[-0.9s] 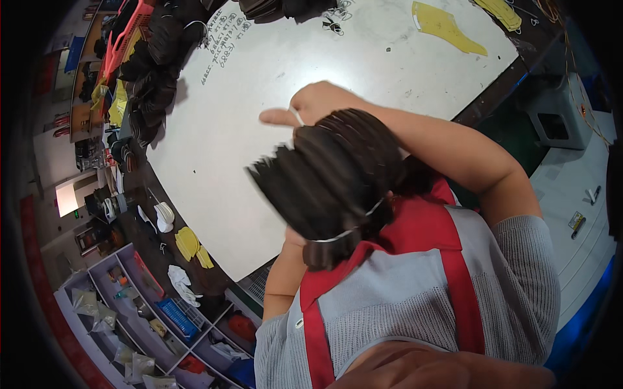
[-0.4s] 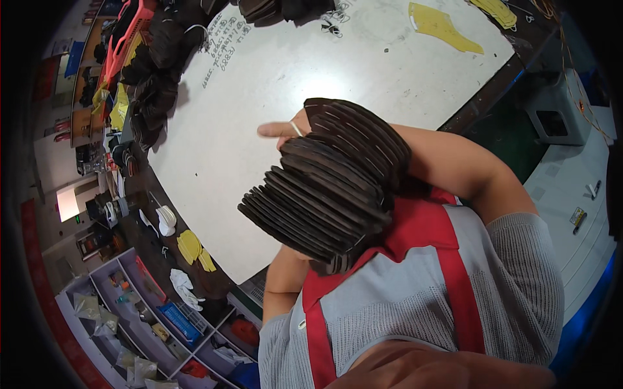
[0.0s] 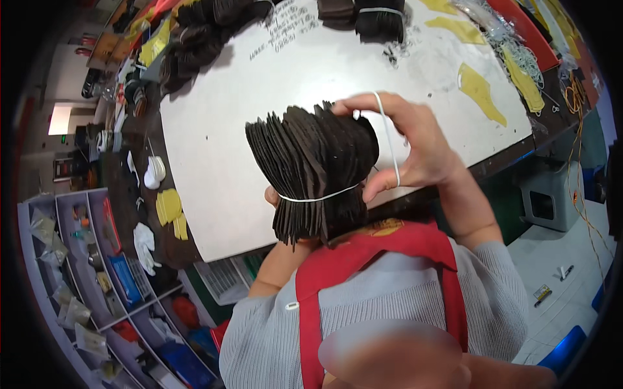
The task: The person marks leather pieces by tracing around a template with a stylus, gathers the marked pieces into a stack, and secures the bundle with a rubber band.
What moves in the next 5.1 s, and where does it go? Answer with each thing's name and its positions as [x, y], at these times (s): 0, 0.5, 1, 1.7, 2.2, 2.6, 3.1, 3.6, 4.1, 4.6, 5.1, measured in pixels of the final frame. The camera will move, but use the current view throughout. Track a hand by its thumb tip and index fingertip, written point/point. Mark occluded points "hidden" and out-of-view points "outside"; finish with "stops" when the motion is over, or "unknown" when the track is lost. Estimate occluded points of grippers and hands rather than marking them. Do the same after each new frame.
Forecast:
stack of dark leather pieces: [313, 173] [295, 172] [288, 160] [330, 196] [340, 201] [346, 193] [343, 143] [331, 133] [320, 117] [309, 102] [311, 107]
white rubber band: [388, 138] [377, 128] [378, 120] [358, 180] [376, 180] [370, 179] [350, 121] [333, 115] [326, 93] [312, 79] [295, 89]
white stylus pen: hidden [372, 130] [362, 144] [417, 107] hidden hidden hidden hidden [419, 118] hidden hidden
left hand: [287, 176]/[320, 144] [289, 159]/[328, 148] [279, 149]/[315, 123] [313, 193]/[350, 166] [329, 207]/[360, 175] [344, 202]/[352, 155] [353, 172]/[314, 118] [349, 152]/[307, 105] [335, 126]/[291, 94] [319, 100]/[277, 90] [328, 112]/[275, 82]
right hand: [370, 202]/[347, 95] [368, 168]/[337, 94] [380, 128]/[345, 95] [374, 217]/[352, 154] [382, 193]/[358, 163] [375, 179]/[369, 159] [378, 146]/[391, 142] [362, 138]/[367, 132] [351, 123]/[359, 114] [328, 92]/[337, 90] [298, 99]/[299, 93]

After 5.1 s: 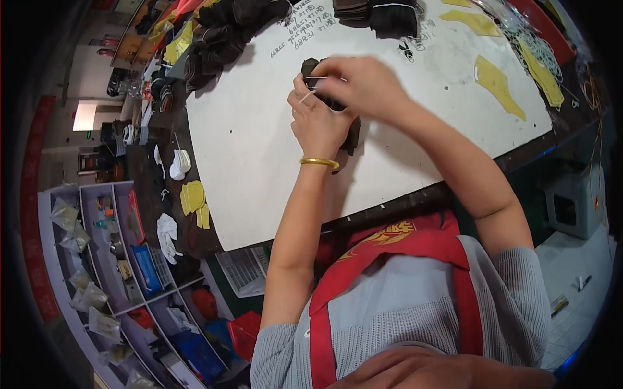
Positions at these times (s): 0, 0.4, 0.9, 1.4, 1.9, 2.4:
stack of dark leather pieces: [331, 100] [319, 91] [331, 142] [330, 148] [332, 144] [337, 150]
white rubber band: [313, 83] [310, 91] [320, 127] [330, 147] [325, 131] [332, 132]
white stylus pen: hidden hidden [378, 116] [391, 143] [421, 81] [391, 123]
left hand: [348, 106]/[295, 76] [337, 106]/[283, 81] [275, 152]/[334, 113] [290, 161]/[325, 131] [342, 158]/[301, 124] [337, 153]/[310, 129]
right hand: [315, 91]/[317, 86] [332, 109]/[343, 105] [356, 116]/[350, 105] [370, 153]/[369, 145] [424, 54]/[398, 78] [337, 114]/[356, 116]

